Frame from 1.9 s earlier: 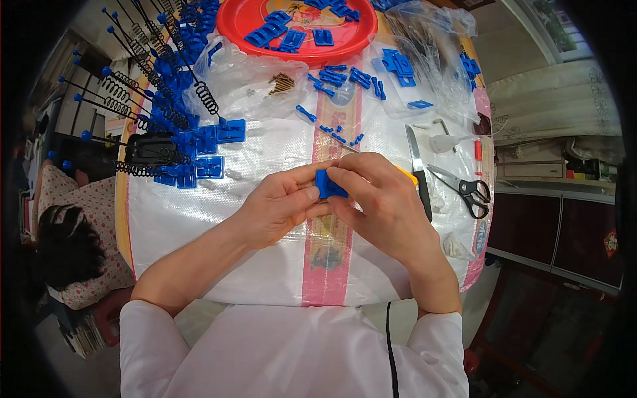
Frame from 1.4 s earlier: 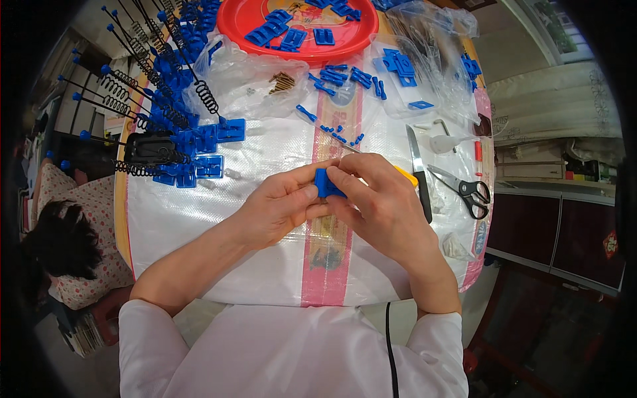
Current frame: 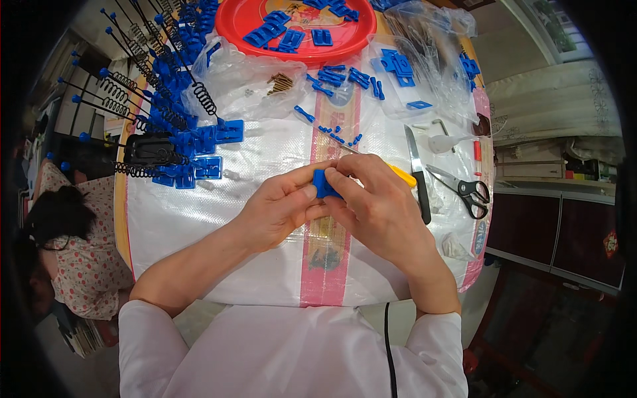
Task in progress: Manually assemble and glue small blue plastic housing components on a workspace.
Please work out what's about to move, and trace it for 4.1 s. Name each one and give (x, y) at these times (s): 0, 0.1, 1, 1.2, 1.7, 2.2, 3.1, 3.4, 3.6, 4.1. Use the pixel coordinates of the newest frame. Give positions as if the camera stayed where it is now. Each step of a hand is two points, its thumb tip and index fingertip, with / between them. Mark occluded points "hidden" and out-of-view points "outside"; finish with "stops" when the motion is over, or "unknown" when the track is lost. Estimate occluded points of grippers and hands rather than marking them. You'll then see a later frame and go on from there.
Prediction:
blue plastic housing: (325, 184) (326, 184) (324, 185) (322, 185) (320, 183) (321, 177) (312, 167) (314, 169) (310, 167) (316, 174)

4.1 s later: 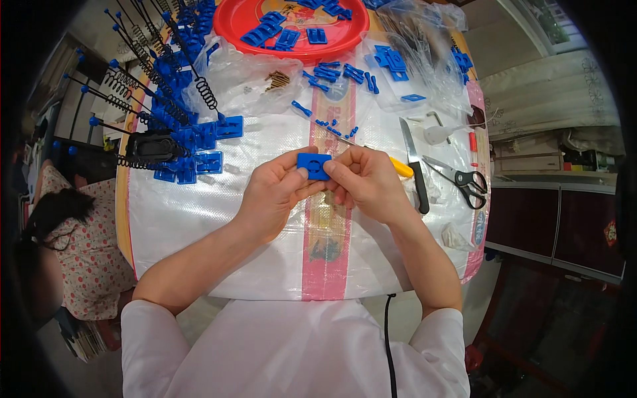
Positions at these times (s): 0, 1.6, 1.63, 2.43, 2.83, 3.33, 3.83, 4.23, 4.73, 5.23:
blue plastic housing: (314, 166) (322, 174) (323, 173) (321, 178) stops
left hand: (308, 167)/(317, 152) (310, 164)/(311, 163) (311, 164)/(311, 163) (308, 168)/(308, 167) (312, 173)/(311, 170) (311, 174)/(311, 171) (314, 183)/(314, 173) (313, 183)/(311, 174) (317, 185)/(314, 177) (318, 186)/(312, 177)
right hand: (328, 166)/(332, 175) (337, 175)/(336, 179) (337, 174)/(336, 179) (336, 174)/(334, 177) (338, 174)/(337, 176) (339, 176)/(339, 175) (339, 182)/(345, 176) (338, 184)/(345, 176) stops

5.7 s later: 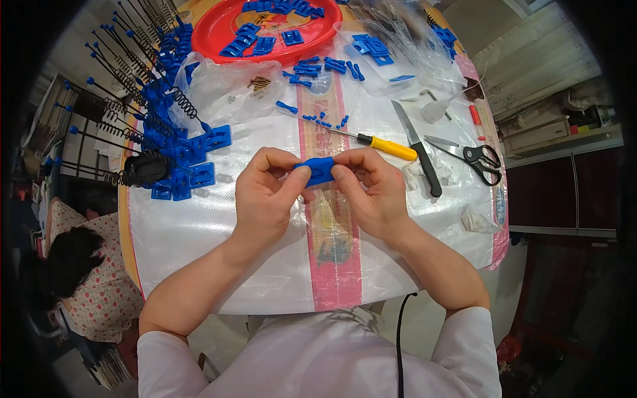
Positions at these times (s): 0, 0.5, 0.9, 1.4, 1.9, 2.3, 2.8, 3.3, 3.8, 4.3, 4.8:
left hand: (305, 171)/(300, 164) (308, 174)/(303, 170) (304, 163)/(299, 160) (310, 175)/(307, 151) (308, 173)/(305, 154) (307, 173)/(307, 153) (302, 166)/(312, 159) (308, 167)/(305, 160) stops
right hand: (335, 171)/(336, 163) (334, 169)/(336, 169) (334, 168)/(334, 168) (337, 162)/(337, 161) (333, 163)/(334, 162) (334, 162)/(334, 161) (340, 158)/(334, 154) (331, 167)/(330, 159) (330, 175)/(328, 167) (333, 169)/(330, 163) (335, 178)/(337, 167)

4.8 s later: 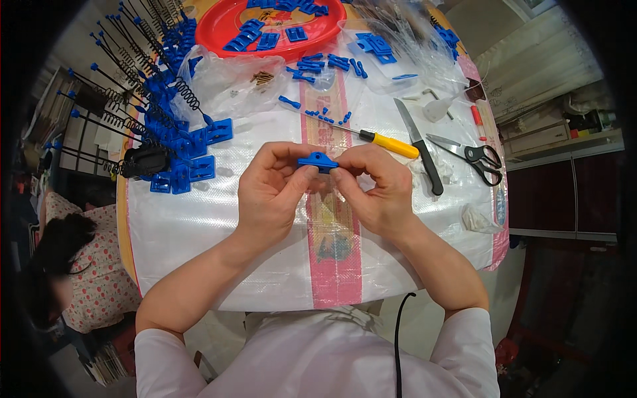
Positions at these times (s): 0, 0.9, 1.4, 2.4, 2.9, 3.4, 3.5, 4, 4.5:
left hand: (313, 169)/(309, 151) (313, 174)/(307, 165) (312, 177)/(307, 169) (310, 168)/(306, 153) (317, 175)/(323, 155) stops

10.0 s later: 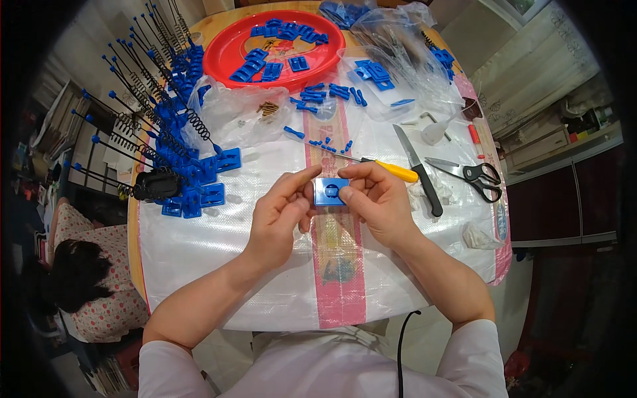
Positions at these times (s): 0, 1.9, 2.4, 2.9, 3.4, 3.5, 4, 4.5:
left hand: (313, 205)/(320, 173) (324, 205)/(317, 169) (325, 205)/(317, 169) (326, 205)/(317, 170) (325, 205)/(317, 171) (325, 205)/(319, 174) (318, 199)/(319, 175) (320, 203)/(321, 183)
right hand: (343, 194)/(340, 175) (338, 206)/(337, 164) (336, 206)/(336, 165) (338, 206)/(335, 165) (339, 204)/(337, 165) (341, 204)/(337, 168) (348, 194)/(344, 182) (346, 201)/(345, 186)

